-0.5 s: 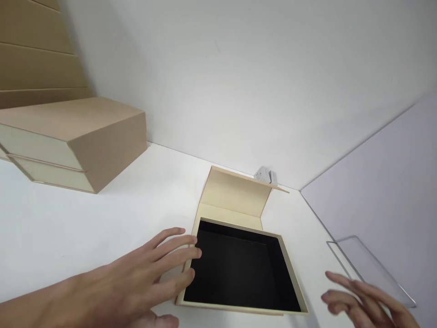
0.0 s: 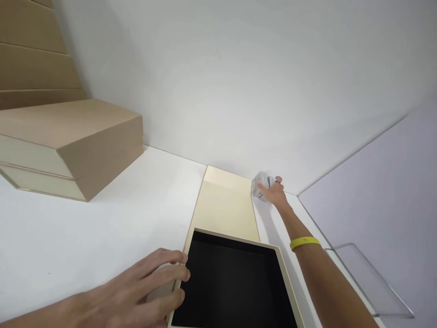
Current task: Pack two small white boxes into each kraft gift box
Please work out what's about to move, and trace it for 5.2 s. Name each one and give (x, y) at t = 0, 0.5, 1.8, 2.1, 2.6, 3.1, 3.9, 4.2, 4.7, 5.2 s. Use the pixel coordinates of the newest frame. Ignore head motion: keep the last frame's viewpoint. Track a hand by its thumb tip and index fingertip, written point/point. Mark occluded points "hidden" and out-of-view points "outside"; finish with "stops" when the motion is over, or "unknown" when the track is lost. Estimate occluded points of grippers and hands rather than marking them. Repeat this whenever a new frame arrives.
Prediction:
kraft gift box: (232, 260) (232, 263) (230, 262) (232, 264) (232, 264) (221, 259) (225, 261) stops
small white box: (259, 186) (280, 217) (271, 223) (271, 223) (267, 224) (228, 271) (206, 277) (212, 274) (213, 289) (212, 297)
small white box: (268, 184) (290, 210) (286, 220) (285, 220) (281, 225) (256, 293) (246, 283) (252, 280) (252, 298) (253, 313)
left hand: (164, 321)/(181, 308) (168, 325)/(180, 313) (163, 314)/(177, 311) (163, 314)/(179, 311) (164, 312)/(180, 310) (168, 320)/(178, 291) outside/(183, 318) outside/(223, 282) outside/(224, 293) outside/(225, 303)
right hand: (260, 183)/(268, 181) (267, 204)/(277, 195) (284, 227)/(283, 214) (281, 225)/(286, 214) (276, 242)/(278, 212) (275, 307)/(249, 244) (251, 315)/(243, 246) (260, 312)/(234, 261) outside/(236, 284) outside/(238, 295)

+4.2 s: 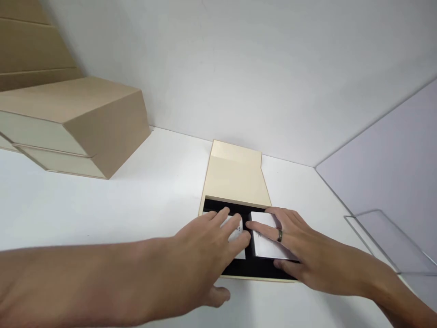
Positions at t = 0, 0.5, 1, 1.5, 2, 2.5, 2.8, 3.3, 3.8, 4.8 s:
small white box: (229, 237) (230, 249) (231, 255) (228, 257) (228, 257) (227, 257) (227, 256) (227, 256) (216, 257) (213, 258)
small white box: (271, 236) (272, 251) (273, 263) (275, 272) (278, 272) (280, 270) (287, 273) (287, 278) (263, 277) (252, 260)
left hand: (227, 294)/(240, 242) (232, 290)/(242, 251) (236, 291)/(243, 259) (237, 298)/(234, 255) (235, 297)/(236, 254) (236, 293)/(233, 257) (236, 295)/(234, 258) (235, 293)/(236, 254) (223, 303)/(219, 257) (225, 298)/(225, 252)
right hand: (277, 267)/(249, 226) (272, 304)/(252, 245) (279, 300)/(255, 254) (266, 299)/(250, 255) (257, 302)/(253, 262) (259, 305)/(246, 253) (257, 315)/(243, 249) (256, 315)/(240, 238) (243, 301)/(236, 249) (236, 294)/(233, 257)

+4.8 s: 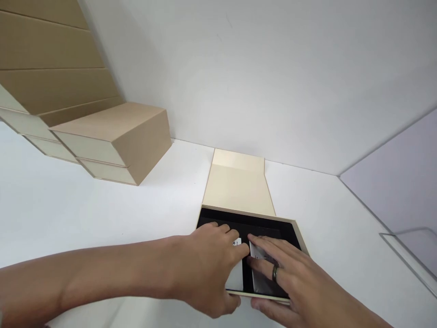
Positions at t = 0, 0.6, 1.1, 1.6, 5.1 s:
kraft gift box: (247, 235) (247, 235) (247, 235) (250, 227) (244, 222)
small white box: (228, 264) (225, 267) (218, 234) stops
small white box: (266, 268) (272, 269) (273, 253) stops
left hand: (241, 306)/(239, 260) (233, 303)/(234, 273) (203, 307)/(212, 200) (192, 277)/(213, 195) (204, 198)/(213, 195)
right hand: (252, 304)/(248, 267) (277, 300)/(271, 277) unknown

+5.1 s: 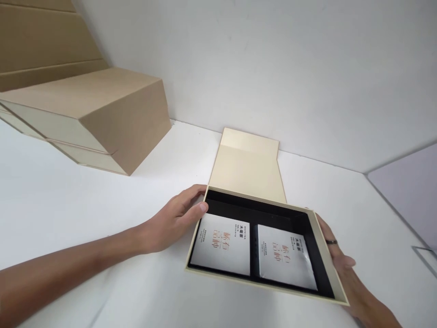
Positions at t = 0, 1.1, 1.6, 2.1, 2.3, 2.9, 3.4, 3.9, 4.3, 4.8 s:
left hand: (207, 200)/(218, 193) (209, 198)/(218, 191) (208, 200)/(217, 191) (208, 200)/(218, 191) (208, 200)/(217, 191) (204, 200)/(219, 188) (206, 178)/(217, 179) (222, 161)/(221, 158) (225, 169)/(220, 161) (224, 169)/(218, 162)

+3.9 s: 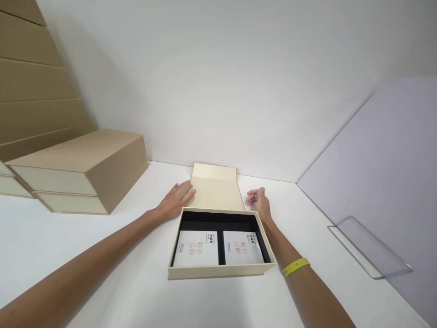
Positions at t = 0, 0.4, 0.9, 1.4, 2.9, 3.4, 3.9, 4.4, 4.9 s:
left hand: (194, 189)/(194, 188) (197, 195)/(193, 190) (196, 196)/(192, 191) (194, 191)/(191, 193) (200, 177)/(192, 172) (196, 173)/(192, 173) (192, 173)/(190, 171) (192, 168)/(192, 166) (196, 174)/(193, 165)
right hand: (254, 187)/(248, 194) (251, 189)/(247, 197) (243, 194)/(243, 199) (238, 199)/(241, 203) (236, 183)/(239, 182) (235, 183)/(238, 181) (234, 184)/(237, 181) (241, 178)/(240, 179) (248, 174)/(243, 175)

